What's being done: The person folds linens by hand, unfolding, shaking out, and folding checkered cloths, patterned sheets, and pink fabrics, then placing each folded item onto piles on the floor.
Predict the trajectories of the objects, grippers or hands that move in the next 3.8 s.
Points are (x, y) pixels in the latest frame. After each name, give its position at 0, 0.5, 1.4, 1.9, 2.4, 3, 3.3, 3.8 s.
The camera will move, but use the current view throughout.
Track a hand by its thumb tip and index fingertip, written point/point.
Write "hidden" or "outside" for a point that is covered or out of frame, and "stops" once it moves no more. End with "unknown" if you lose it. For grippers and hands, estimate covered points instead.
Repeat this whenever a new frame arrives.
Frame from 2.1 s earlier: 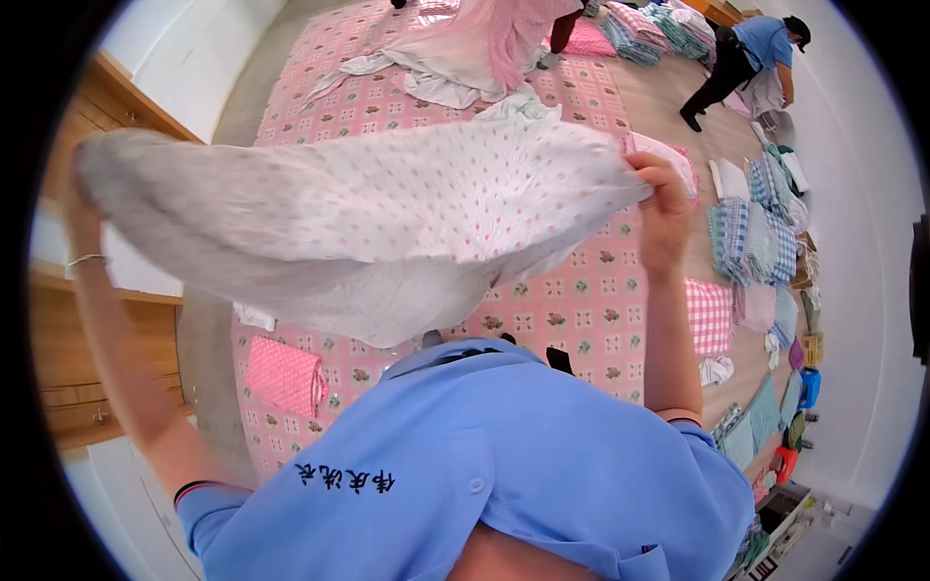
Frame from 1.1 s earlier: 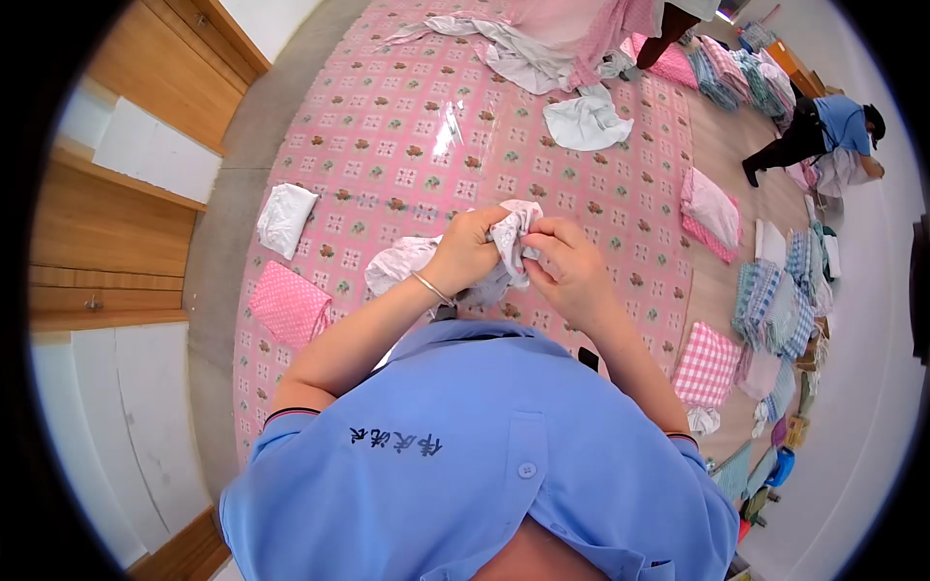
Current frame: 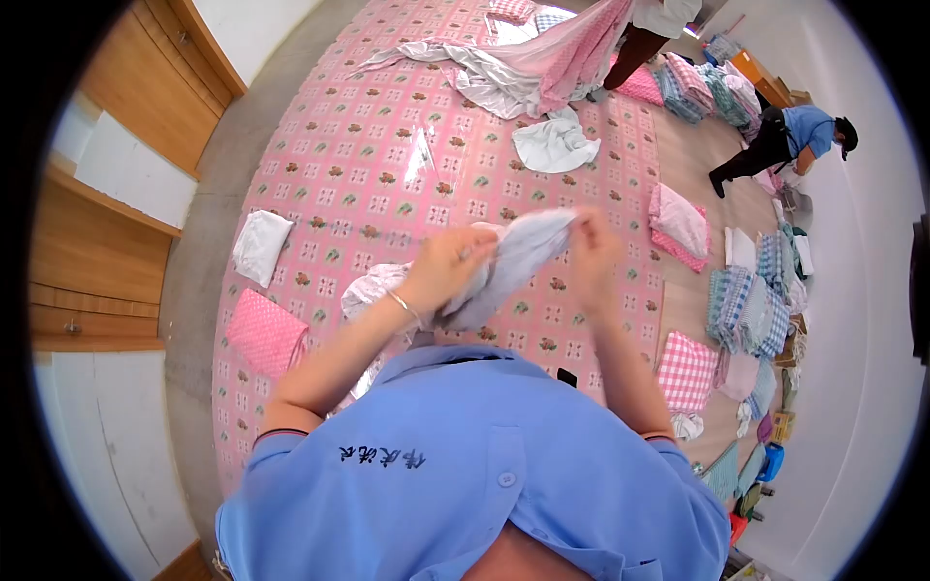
white duvet cover with pink hearts: (501, 269) (457, 150) (445, 285) (438, 243) (430, 194) (469, 292) (469, 344) (403, 351)
right hand: (579, 215)/(574, 211) (871, 137)/(872, 140) (631, 456)/(627, 450) unknown

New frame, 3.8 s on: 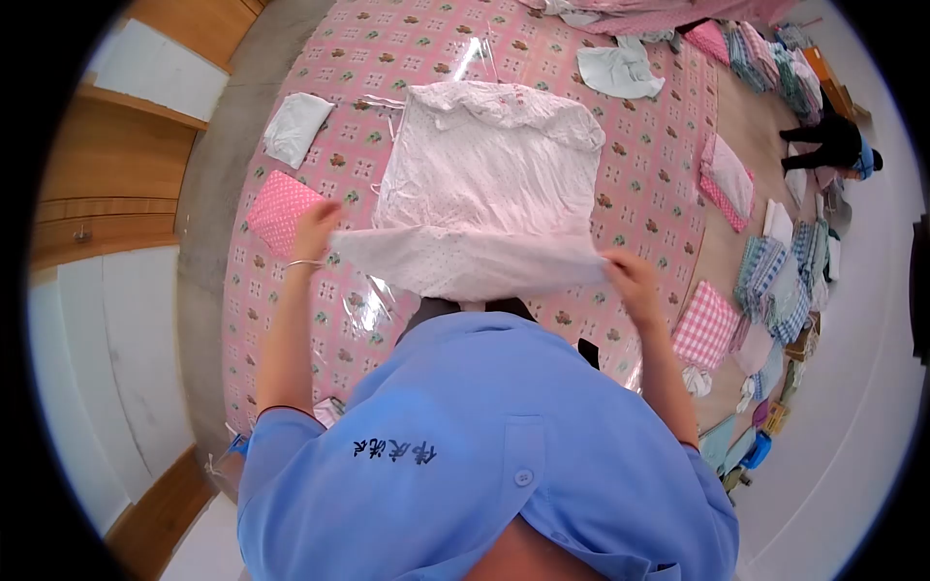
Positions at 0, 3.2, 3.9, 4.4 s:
white duvet cover with pink hearts: (487, 196) hidden (531, 285) (562, 245)

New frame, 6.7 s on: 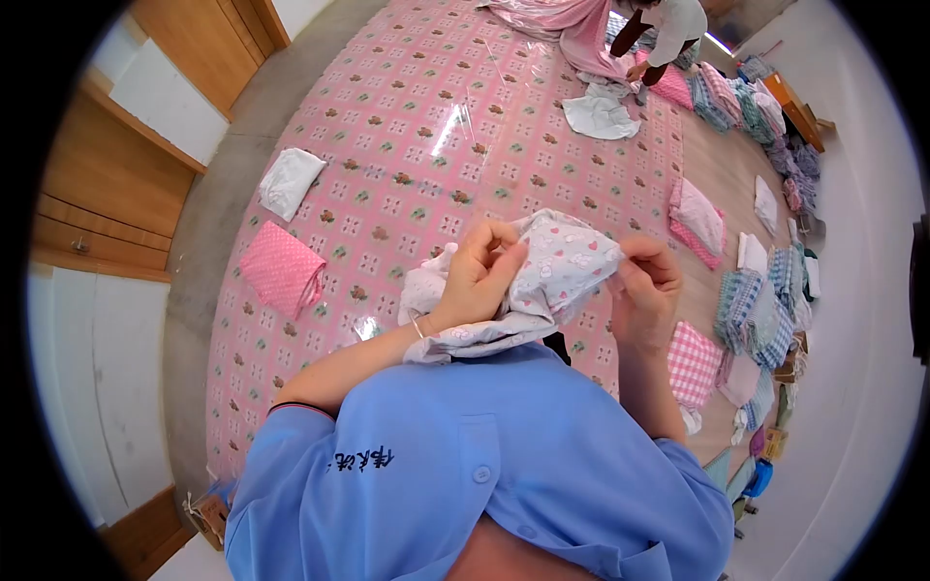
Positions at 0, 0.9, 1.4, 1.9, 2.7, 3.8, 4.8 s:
white duvet cover with pink hearts: (538, 283) (532, 298) (529, 305) (515, 307) (490, 340) (436, 315) (421, 315)
left hand: (522, 251)/(529, 243) (519, 259)/(536, 261) (529, 260)/(552, 252) (539, 246)/(554, 251) (439, 175)/(485, 235) (433, 247)/(436, 234) (428, 249)/(435, 235)
right hand: (616, 264)/(616, 254) (589, 262)/(592, 253) (573, 272)/(574, 259) (587, 238)/(584, 227) (572, 282)/(562, 272) (477, 262)/(471, 257) (459, 237)/(451, 223)

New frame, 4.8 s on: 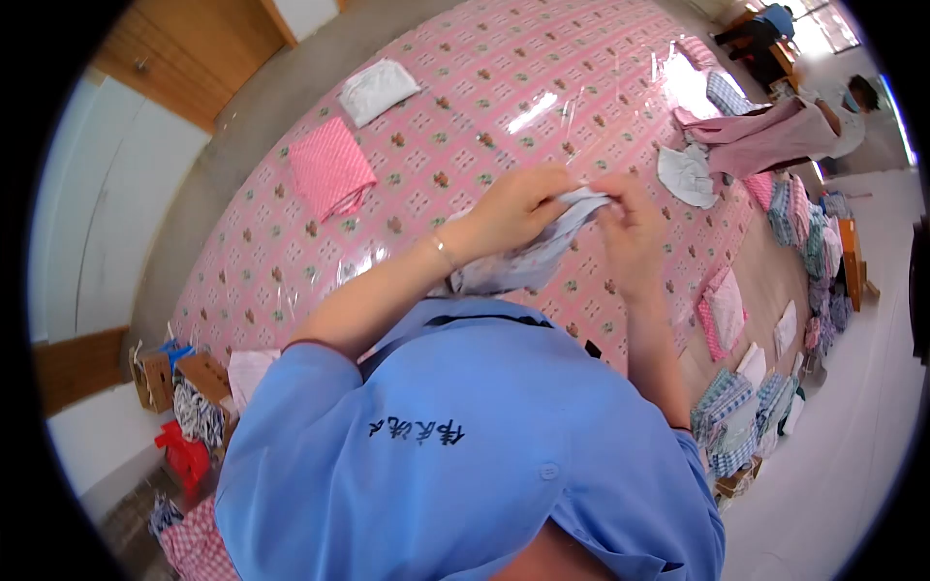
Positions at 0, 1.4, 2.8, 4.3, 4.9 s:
white duvet cover with pink hearts: (523, 261) (600, 283) (594, 167) (618, 162) (693, 190)
left hand: (563, 202)/(575, 193) (400, 288)/(390, 284) (372, 11)/(382, 11) outside outside
right hand: (598, 206)/(600, 190) (888, 365)/(889, 364) (850, 294)/(852, 292) (808, 281)/(805, 281) (833, 394)/(836, 384)

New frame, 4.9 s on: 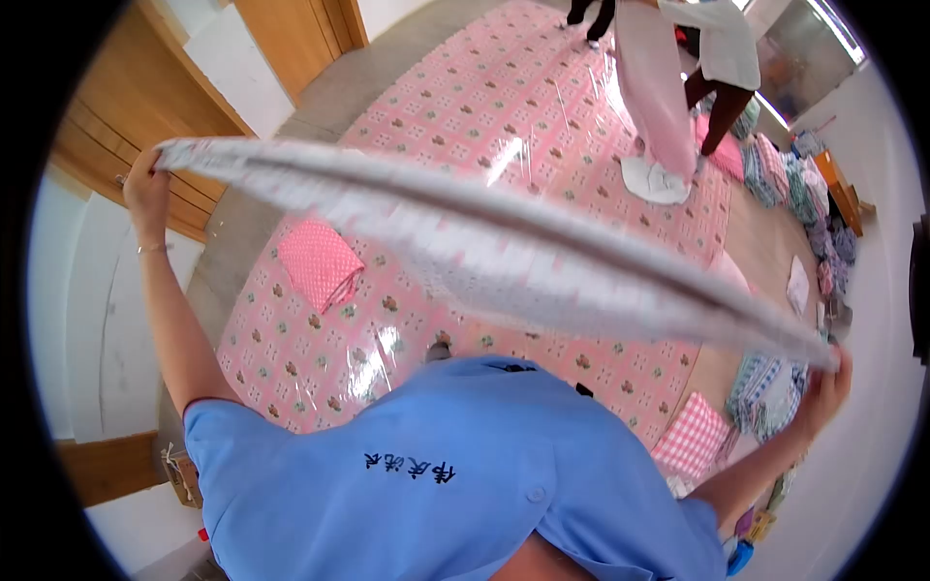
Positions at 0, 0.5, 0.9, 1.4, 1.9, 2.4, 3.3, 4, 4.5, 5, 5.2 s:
white duvet cover with pink hearts: (509, 261) (426, 401) (444, 350) (507, 360) (551, 228) (568, 194) (506, 146) (462, 122) (486, 70) (505, 32) (500, 103)
left hand: (160, 159)/(162, 144) (551, 10)/outside (539, 31)/(560, 11) (493, 296)/(509, 285) (431, 295)/(413, 275) (456, 106)/(456, 88) (381, 111)/(387, 93) (363, 121)/(361, 111) unknown
right hand: (831, 358)/(833, 345) (635, 87)/(622, 33) (621, 35)/(595, 7) (641, 37)/(601, 15) (747, 95)/(730, 73) (766, 126)/(754, 108) (651, 123)/(640, 112) (596, 116)/(585, 116) unknown

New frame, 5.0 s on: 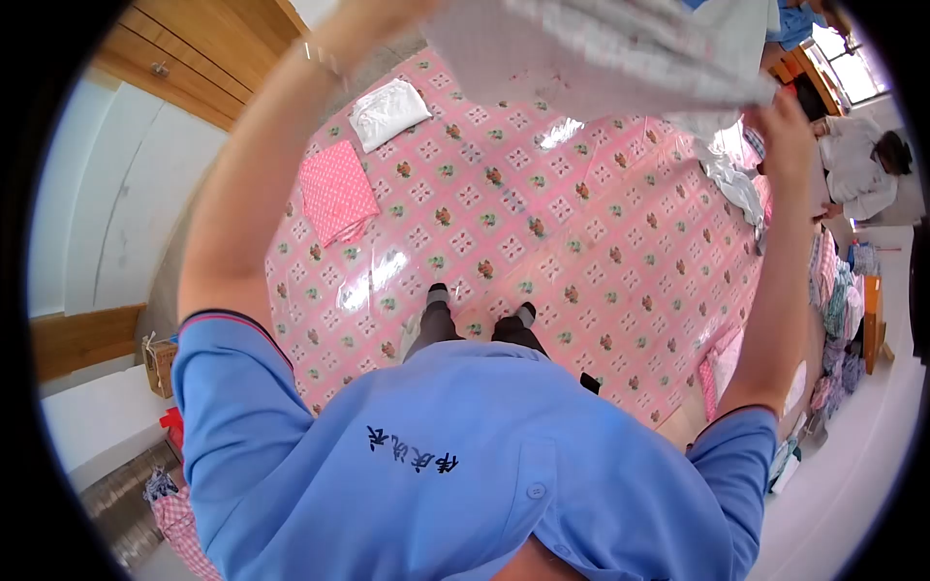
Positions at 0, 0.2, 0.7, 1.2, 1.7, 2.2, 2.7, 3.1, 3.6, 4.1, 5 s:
white duvet cover with pink hearts: (581, 58) (544, 145) (505, 211) (507, 196) (502, 224) (495, 236) (499, 206) (499, 217) (498, 260) (570, 259) (607, 293)
left hand: outside (458, 163)/(462, 159) (454, 279)/(455, 279) (471, 208)/(470, 205) (458, 249)/(444, 248) (452, 259)/(451, 260) (456, 191)/(455, 198) (465, 215)/(455, 218) (458, 245)/(456, 252) (512, 235)/(504, 233) (605, 214)/(592, 208)
right hand: (761, 98)/(754, 88) (665, 222)/(660, 210) (552, 305)/(550, 299) (551, 234)/(551, 230) (527, 263)/(530, 261) (530, 285)/(531, 288) (547, 213)/(550, 219) (528, 234)/(533, 238) (550, 274)/(551, 282) (615, 292)/(608, 294) (602, 359)/(591, 353)

